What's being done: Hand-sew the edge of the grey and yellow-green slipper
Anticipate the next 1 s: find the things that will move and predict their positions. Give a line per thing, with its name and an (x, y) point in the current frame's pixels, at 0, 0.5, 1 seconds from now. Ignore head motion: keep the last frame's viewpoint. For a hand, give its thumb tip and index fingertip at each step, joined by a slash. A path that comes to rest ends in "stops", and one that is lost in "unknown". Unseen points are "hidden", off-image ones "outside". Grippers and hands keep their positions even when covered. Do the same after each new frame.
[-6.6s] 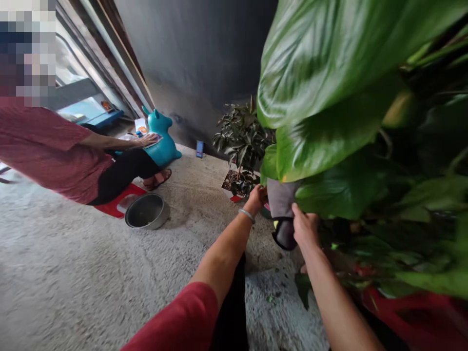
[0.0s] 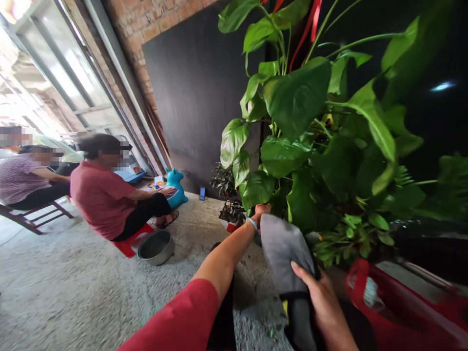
grey and yellow-green cloth slipper: (291, 273) (283, 224) (291, 280)
right hand: (292, 258)/(295, 253) (289, 212)/(288, 212) (293, 265)/(297, 263)

